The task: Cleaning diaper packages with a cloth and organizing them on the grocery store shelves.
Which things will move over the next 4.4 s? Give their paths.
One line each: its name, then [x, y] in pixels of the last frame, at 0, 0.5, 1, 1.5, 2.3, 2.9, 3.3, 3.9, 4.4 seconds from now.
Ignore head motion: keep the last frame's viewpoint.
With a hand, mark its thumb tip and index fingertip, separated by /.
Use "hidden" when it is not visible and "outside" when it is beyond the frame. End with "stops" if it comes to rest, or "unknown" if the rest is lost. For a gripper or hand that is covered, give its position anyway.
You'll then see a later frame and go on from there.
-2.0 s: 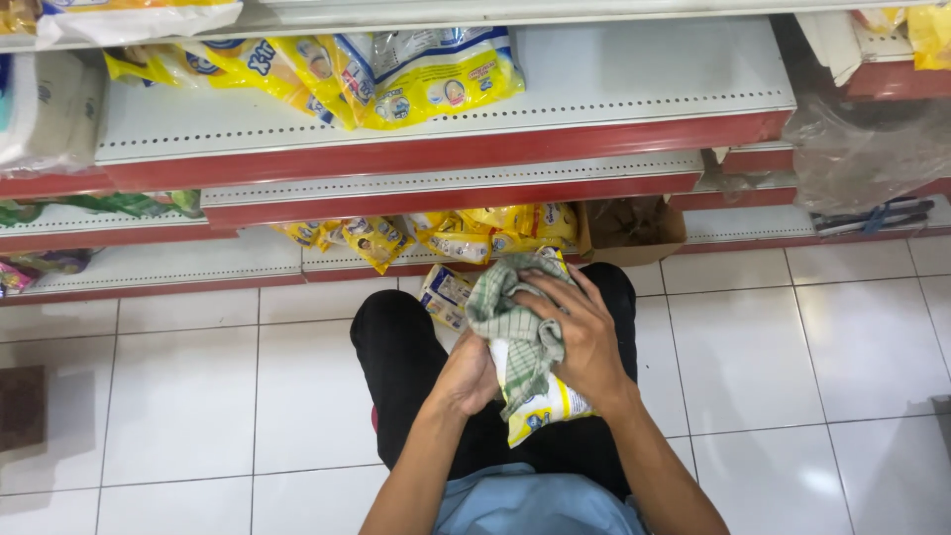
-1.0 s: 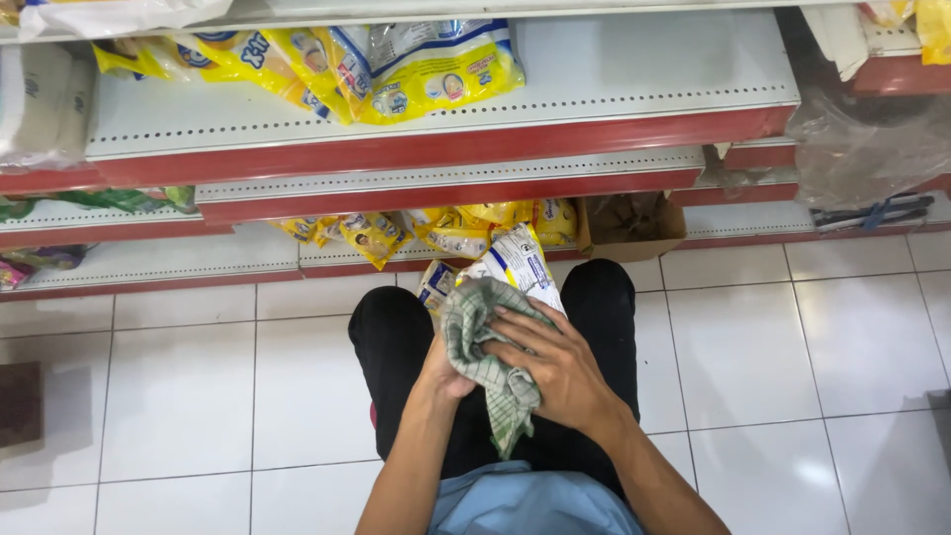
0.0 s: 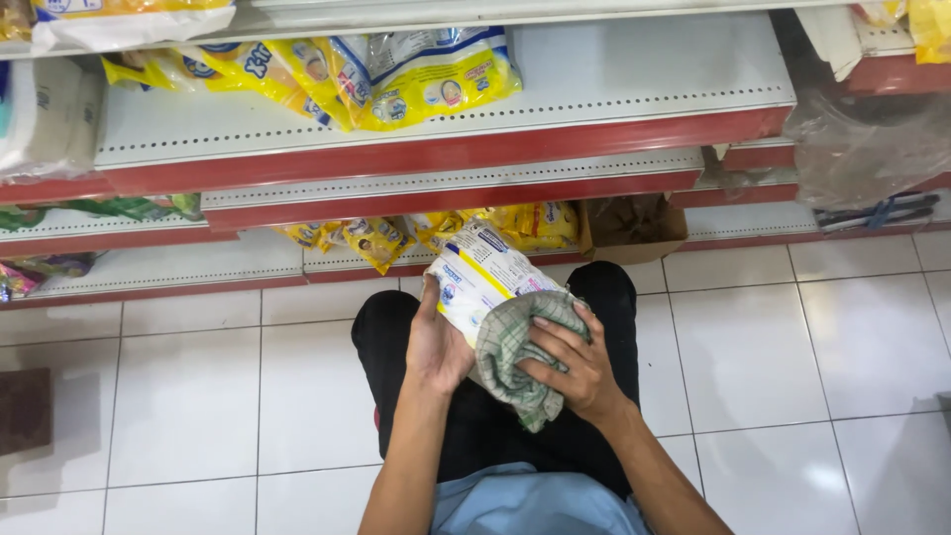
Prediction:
green checked cloth: [523, 351] [530, 346] [601, 315] [598, 314] [591, 397] [599, 396] [585, 425] stops
strip of yellow MamyPoko diaper packs: [490, 285] [490, 292] [503, 306] [500, 313] [498, 303] [514, 334] [528, 371] [567, 262] [590, 293]
left hand: [428, 275]/[476, 258] [438, 280]/[482, 265] [431, 282]/[471, 263] [438, 286]/[480, 273] [437, 266]/[474, 257] [475, 283]/[508, 286] [499, 295]/[526, 305] [478, 296]/[522, 294] [483, 304]/[516, 306]
right hand: [525, 367]/[520, 367] [527, 363]/[535, 356] [588, 320]/[598, 296] [608, 312]/[599, 290] [629, 411]/[600, 361] [608, 442]/[607, 375] [564, 356]/[566, 274] [589, 288]/[575, 278] [631, 313]/[616, 299]

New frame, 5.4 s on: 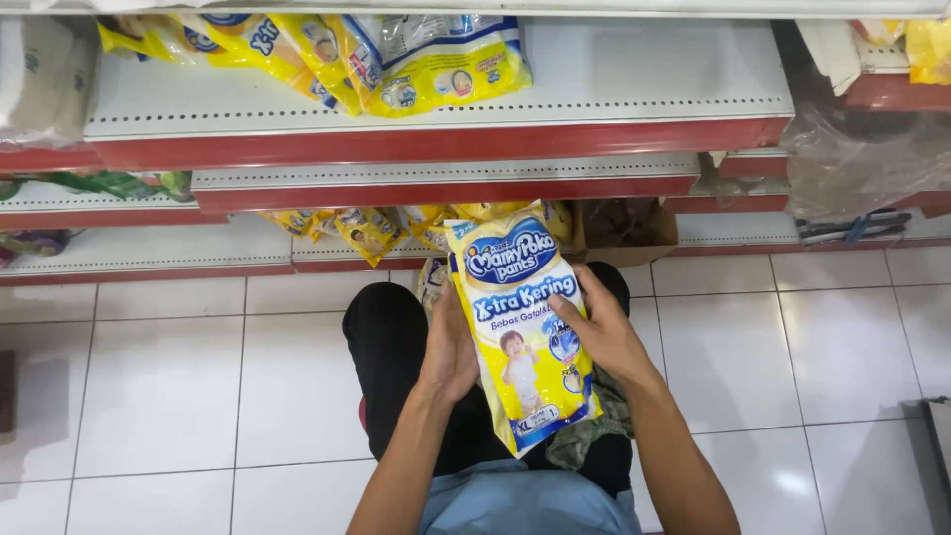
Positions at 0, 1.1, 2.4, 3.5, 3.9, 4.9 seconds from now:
strip of yellow MamyPoko diaper packs: [520, 327] [504, 305] [501, 334] [511, 295] [513, 303] [539, 302]
left hand: [450, 283]/[489, 268] [453, 280]/[451, 255] [397, 248]/[425, 235] [469, 307]/[485, 292] [485, 329]/[499, 301] [471, 305]/[434, 285]
right hand: [549, 302]/[546, 281] [573, 341]/[581, 289] [590, 338]/[594, 300] [563, 280]/[566, 245] [561, 283]/[556, 249] [579, 283]/[591, 217]

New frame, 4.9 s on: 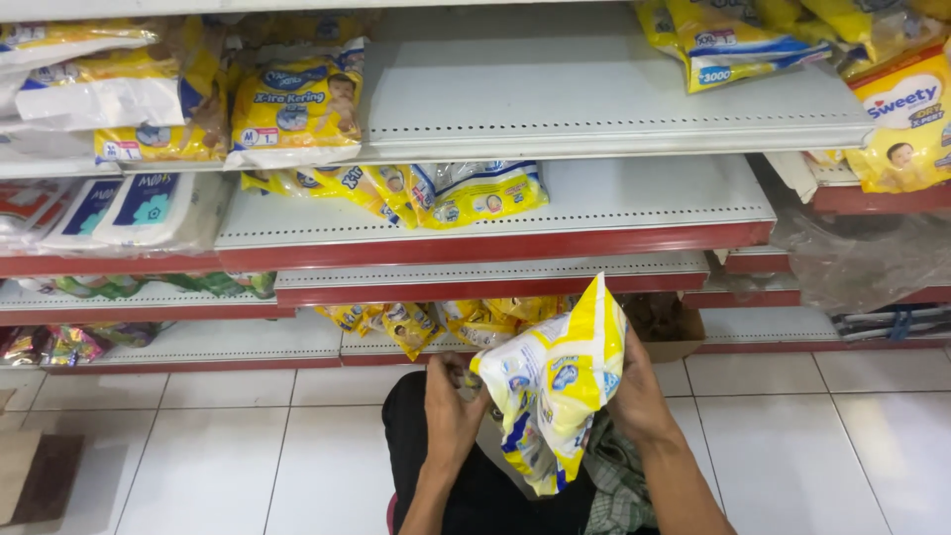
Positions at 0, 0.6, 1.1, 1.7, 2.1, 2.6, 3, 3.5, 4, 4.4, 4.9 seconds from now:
strip of yellow MamyPoko diaper packs: [553, 379] [541, 371] [550, 378] [549, 387] [532, 379] [497, 348] [505, 354] [556, 408] [580, 382] [550, 370] [558, 375]
left hand: [494, 384]/[462, 364] [504, 398]/[523, 398] [512, 397]/[529, 393] [460, 328]/[508, 320] [502, 350]/[502, 326] [407, 321]/[432, 300] [443, 338]/[446, 313] [492, 378]/[502, 350] [510, 355]/[520, 363] [494, 348]/[523, 339] [495, 360]/[515, 333]
right hand: [585, 358]/[592, 304] [594, 332]/[595, 289] [593, 328]/[586, 298] [586, 333]/[575, 313] [541, 342]/[556, 313] [592, 391]/[586, 375] [596, 390]/[612, 334] [568, 375]/[564, 336] [630, 341]/[601, 310] [582, 329]/[590, 290] [589, 366]/[601, 322]

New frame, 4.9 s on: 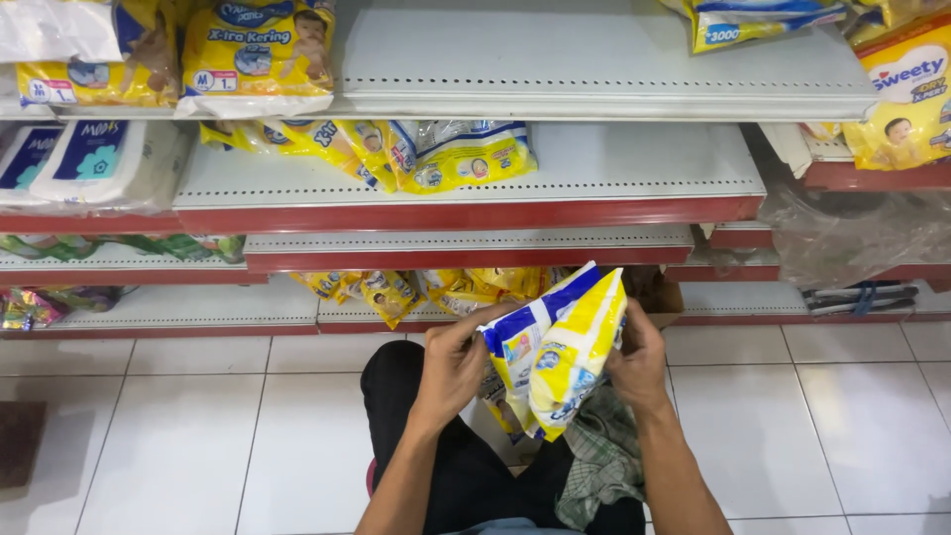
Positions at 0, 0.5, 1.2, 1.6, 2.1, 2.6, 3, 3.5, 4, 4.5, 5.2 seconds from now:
strip of yellow MamyPoko diaper packs: [553, 349] [546, 349] [541, 362] [551, 355] [550, 343] [565, 312] [571, 313] [643, 288] [670, 376] [537, 363] [570, 385]
left hand: [488, 334]/[510, 306] [484, 319]/[521, 294] [512, 316]/[481, 258] [536, 357]/[502, 264] [534, 338]/[516, 296] [553, 363]/[487, 263] [536, 354]/[515, 288] [472, 345]/[534, 359] [469, 325]/[467, 310] [485, 354]/[476, 309] [497, 349]/[496, 322]
right hand: [585, 341]/[598, 295] [584, 345]/[590, 292] [563, 368]/[594, 282] [562, 387]/[574, 291] [559, 354]/[585, 295] [566, 346]/[585, 290] [590, 334]/[595, 291] [669, 299]/[663, 265] [625, 325]/[611, 302] [558, 338]/[558, 295] [602, 352]/[583, 332]

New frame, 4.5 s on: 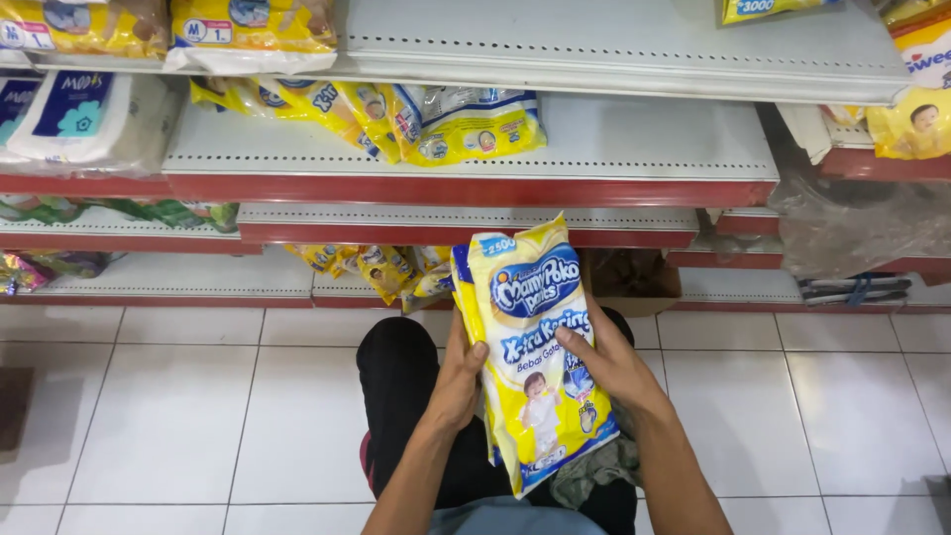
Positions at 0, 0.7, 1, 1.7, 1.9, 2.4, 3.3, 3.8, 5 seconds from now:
strip of yellow MamyPoko diaper packs: [538, 354] [570, 376] [581, 363] [565, 322] [556, 321] [546, 316] [586, 318] [681, 305] [551, 325]
left hand: [485, 344]/[475, 296] [497, 339]/[496, 311] [477, 324]/[448, 293] [479, 312]/[492, 287] [521, 359]/[494, 287] [522, 338]/[490, 283] [553, 339]/[520, 267] [459, 328]/[504, 344] [487, 313]/[479, 288]
right hand: [561, 329]/[561, 284] [602, 343]/[582, 321] [633, 330]/[593, 319] [602, 308]/[600, 263] [581, 300]/[592, 253] [572, 326]/[585, 259] [620, 318]/[599, 288] [624, 324]/[603, 292] [568, 327]/[605, 245]

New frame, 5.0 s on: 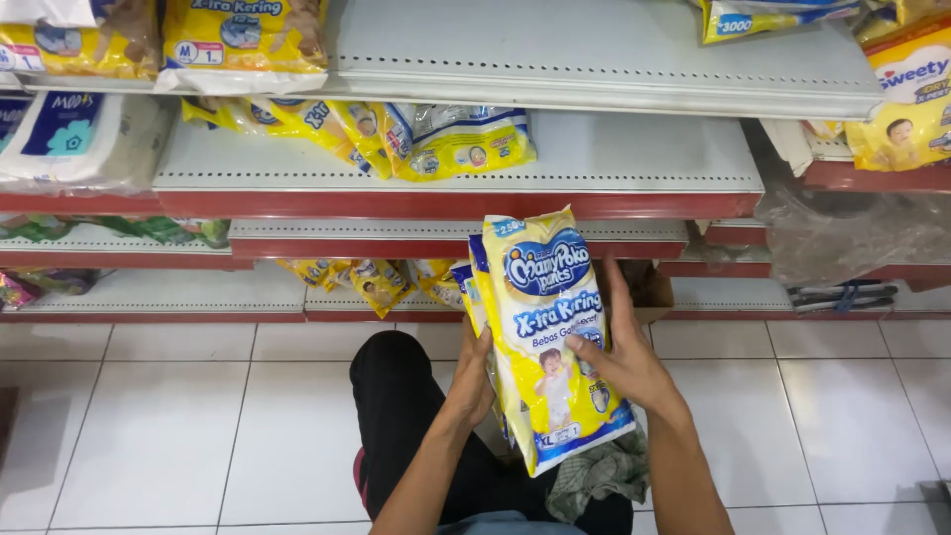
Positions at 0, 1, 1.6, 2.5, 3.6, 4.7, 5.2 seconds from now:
strip of yellow MamyPoko diaper packs: [550, 339] [812, 180] outside outside outside outside outside
left hand: [486, 327]/[478, 301] [592, 199]/[659, 181] [606, 4]/outside outside unknown
right hand: [566, 341]/[602, 260] [944, 280]/outside unknown

